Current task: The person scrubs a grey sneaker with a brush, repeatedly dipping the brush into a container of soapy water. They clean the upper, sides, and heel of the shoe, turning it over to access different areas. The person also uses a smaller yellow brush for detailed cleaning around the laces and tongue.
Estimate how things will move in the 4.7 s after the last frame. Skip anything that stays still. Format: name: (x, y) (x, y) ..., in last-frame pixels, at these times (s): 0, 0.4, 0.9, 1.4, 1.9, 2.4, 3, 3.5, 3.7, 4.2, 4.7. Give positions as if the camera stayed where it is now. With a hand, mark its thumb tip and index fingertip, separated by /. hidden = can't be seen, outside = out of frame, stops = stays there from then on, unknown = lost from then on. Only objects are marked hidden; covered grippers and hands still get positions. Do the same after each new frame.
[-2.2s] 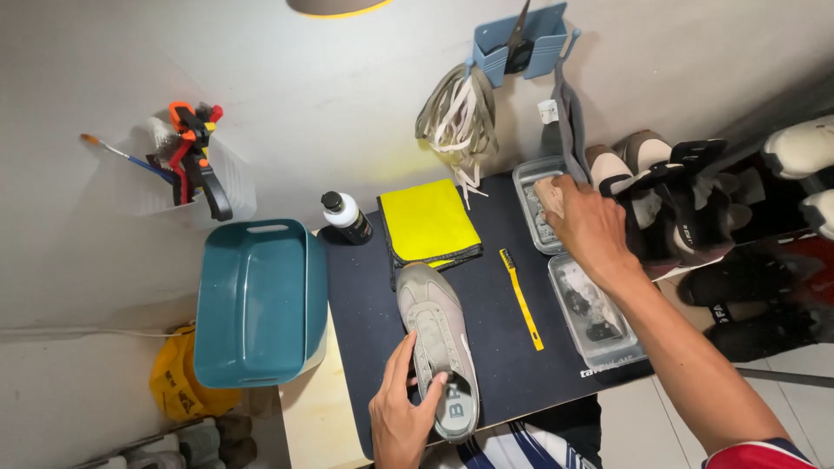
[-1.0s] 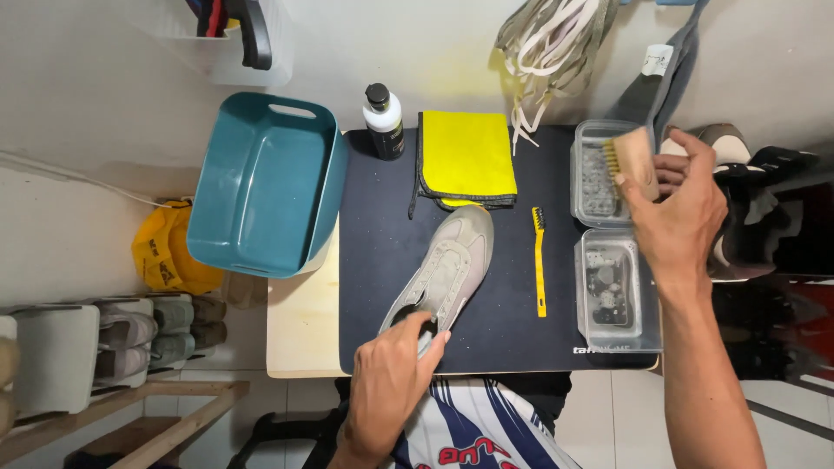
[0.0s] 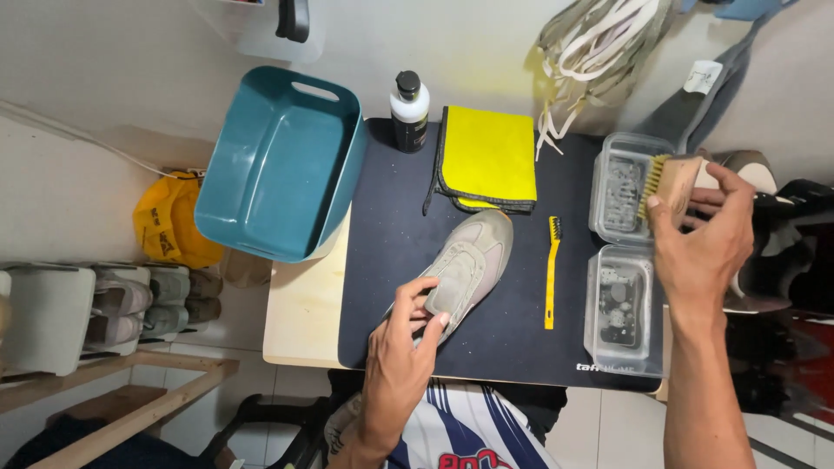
grey sneaker: (456, 280) (454, 279) (450, 278) (443, 265) (439, 276) (441, 270) (429, 274) (423, 276) stops
wooden scrub brush with yellow bristles: (670, 190) (681, 188) (643, 226) (459, 283) (499, 228) (421, 309) (395, 349) (404, 323) (400, 314) (404, 316) (397, 328)
left hand: (442, 318)/(438, 285) (459, 335)/(429, 302) (460, 335)/(434, 328) (439, 313)/(429, 334) (424, 310)/(407, 332) (414, 322)/(407, 346) (361, 301)/(387, 326) (361, 306)/(388, 328) (350, 309)/(382, 328) (362, 315)/(389, 335) (365, 311)/(382, 335)
right hand: (657, 200)/(712, 168) (666, 199)/(731, 174) (638, 236)/(662, 208) (465, 309)/(472, 264) (513, 248)/(514, 211) (433, 324)/(432, 295) (398, 372)/(394, 351) (407, 334)/(404, 312) (398, 318)/(395, 300) (408, 329)/(406, 306) (402, 343)/(400, 320)

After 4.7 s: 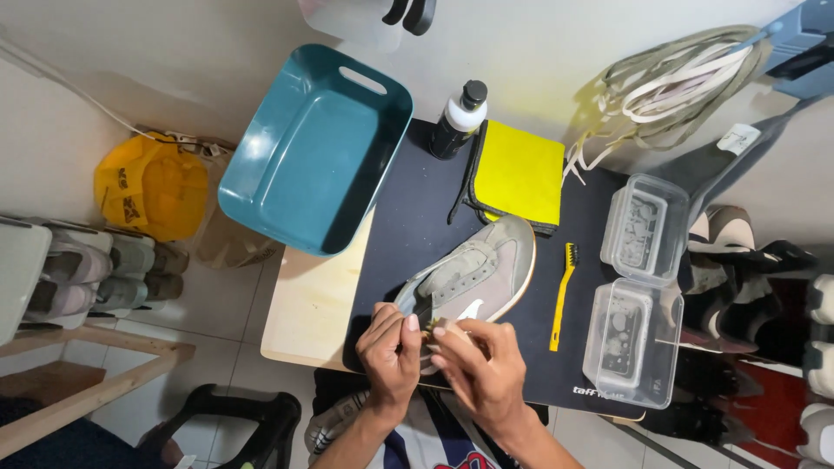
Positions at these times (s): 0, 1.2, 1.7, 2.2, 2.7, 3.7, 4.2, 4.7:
grey sneaker: (467, 281) (458, 277) (462, 279) (473, 288) (482, 287) (475, 295) (475, 299) (491, 295)
wooden scrub brush with yellow bristles: (438, 337) (431, 338) (432, 330) (542, 244) (461, 327) (561, 297) (547, 312) (529, 330)
left hand: (409, 317)/(416, 343) (389, 296)/(406, 328) (401, 303)/(415, 330) (428, 315)/(419, 351) (476, 339)/(437, 354) (490, 364)/(461, 321) (452, 325)/(444, 326) (462, 306)/(440, 287)
right hand: (441, 354)/(443, 330) (421, 352)/(430, 335) (424, 347)/(434, 325) (551, 245)/(552, 224) (459, 348)/(461, 329) (582, 283)/(577, 264) (568, 296)/(560, 277) (544, 308)/(526, 290)

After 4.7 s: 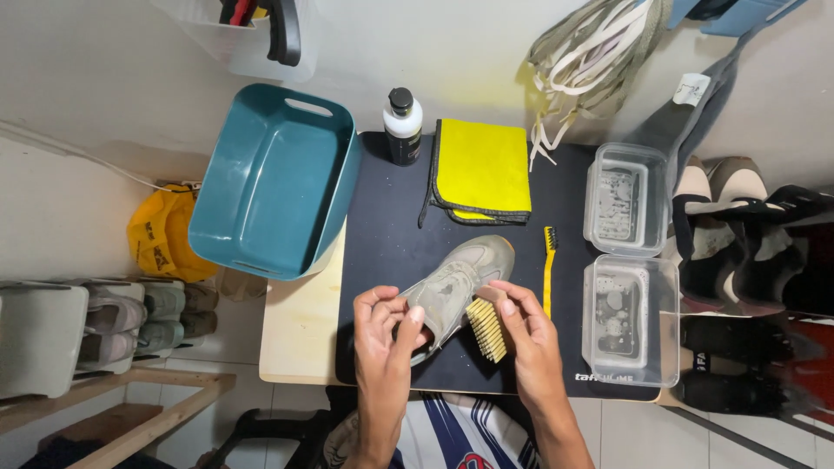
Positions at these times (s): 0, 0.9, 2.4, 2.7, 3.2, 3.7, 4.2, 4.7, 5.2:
grey sneaker: (447, 296) (440, 296) (444, 309) (446, 308) (437, 311) (442, 316) (436, 321) (444, 326) (443, 319)
wooden scrub brush with yellow bristles: (493, 324) (523, 291) (617, 222) (632, 191) (655, 193) (666, 203) (477, 276) (493, 317) (488, 325)
left hand: (415, 311)/(399, 295) (423, 290)/(447, 277) (425, 294)/(450, 283) (457, 352)/(437, 301) (438, 315)/(445, 299) (437, 310)/(459, 298) (441, 310)/(464, 294) (440, 315)/(458, 307) (430, 303)/(459, 290)
right hand: (503, 300)/(488, 285) (534, 286)/(548, 253) (623, 214)/(658, 189) (624, 194)/(657, 163) (650, 186)/(702, 158) (666, 200)/(713, 174) (476, 280)/(478, 245) (486, 316)/(494, 290) (484, 327)/(501, 302)

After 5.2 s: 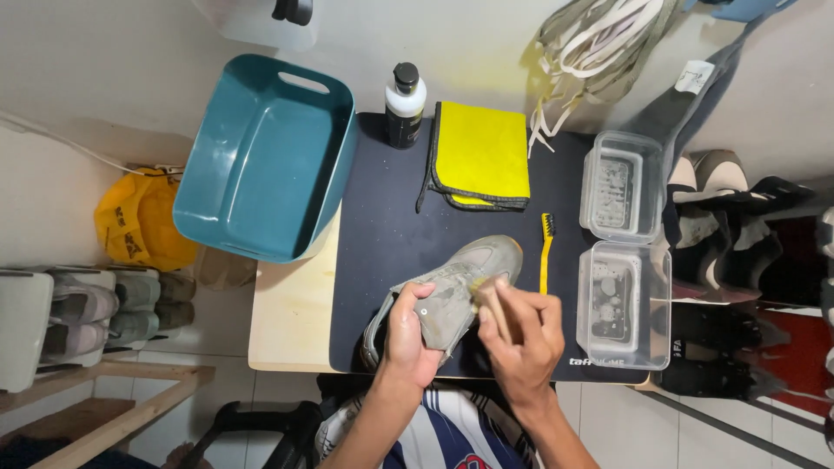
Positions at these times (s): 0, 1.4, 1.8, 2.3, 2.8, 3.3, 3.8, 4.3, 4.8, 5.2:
grey sneaker: (443, 302) (440, 284) (435, 291) (441, 299) (450, 295) (447, 292) (434, 270) (440, 275) (444, 287) (444, 289)
wooden scrub brush with yellow bristles: (491, 307) (435, 301) (457, 259) (497, 254) (550, 213) (498, 277) (460, 316) (465, 291) (477, 255) (480, 256)
left hand: (431, 286)/(459, 274) (413, 259)/(438, 288) (407, 257)/(460, 249) (457, 284)/(482, 271) (427, 268)/(468, 267) (423, 260)/(467, 260) (383, 240)/(436, 238) (396, 249)/(457, 248) (418, 250)/(481, 243) (412, 254)/(482, 245)
right hand: (486, 310)/(504, 284) (437, 310)/(438, 278) (460, 259)/(463, 234) (497, 251)/(506, 223) (548, 207)/(552, 179) (489, 274)/(507, 254) (455, 316)/(475, 297) (456, 289)/(464, 264) (470, 246)/(474, 227) (472, 242)/(482, 228)

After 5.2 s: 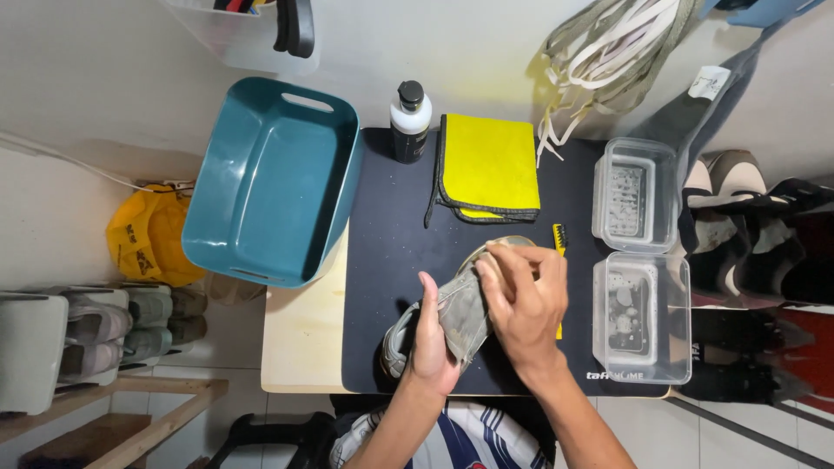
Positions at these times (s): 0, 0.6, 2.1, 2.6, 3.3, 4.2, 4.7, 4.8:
grey sneaker: (456, 307) (456, 304) (470, 294) (466, 291) (467, 293) (473, 298) (473, 310) (472, 310)
wooden scrub brush with yellow bristles: (491, 275) (489, 275) (452, 341) (497, 301) (482, 318) (490, 371) (504, 291) (494, 313)
left hand: (422, 273)/(493, 262) (404, 257)/(486, 251) (428, 287)/(434, 343) (458, 289)/(481, 270) (412, 279)/(481, 274) (402, 277)/(490, 268) (421, 275)/(498, 266) (420, 273)/(505, 282)
right hand: (483, 260)/(493, 247) (477, 263)/(482, 247) (445, 359)/(453, 335) (486, 288)/(495, 275) (471, 315)/(479, 296) (483, 350)/(474, 333) (485, 280)/(500, 268) (478, 307)/(490, 289)

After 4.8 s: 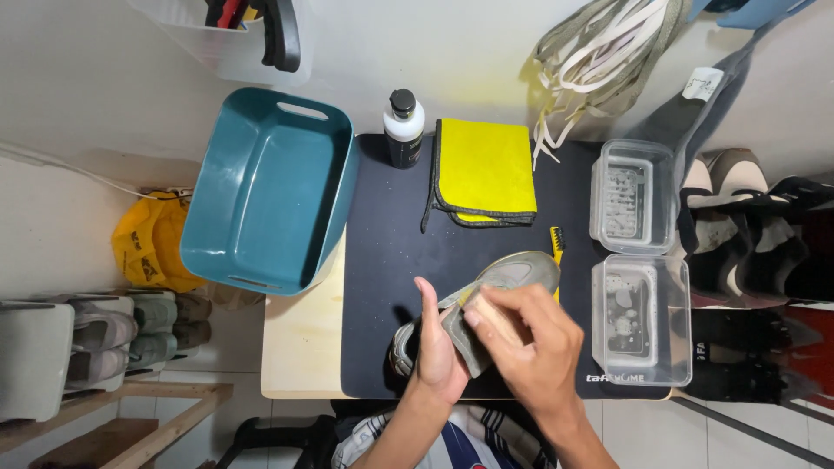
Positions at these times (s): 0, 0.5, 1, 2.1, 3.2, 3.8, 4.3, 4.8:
grey sneaker: (469, 315) (475, 307) (463, 323) (447, 298) (482, 297) (467, 282) (459, 288) (458, 298)
wooden scrub brush with yellow bristles: (490, 318) (520, 337) (561, 296) (504, 275) (609, 365) (577, 355) (499, 326) (537, 324)
left hand: (417, 278)/(501, 286) (428, 279)/(498, 277) (429, 316)/(501, 302) (388, 273)/(470, 262) (497, 328)/(476, 347) (413, 218)/(450, 230) (393, 276)/(418, 256) (450, 368)/(397, 306)
right hand: (474, 312)/(486, 295) (523, 321)/(526, 303) (550, 285)/(574, 268) (492, 269)/(515, 255) (637, 338)/(635, 316) (599, 322)/(588, 307) (514, 300)/(504, 283) (553, 314)/(538, 273)

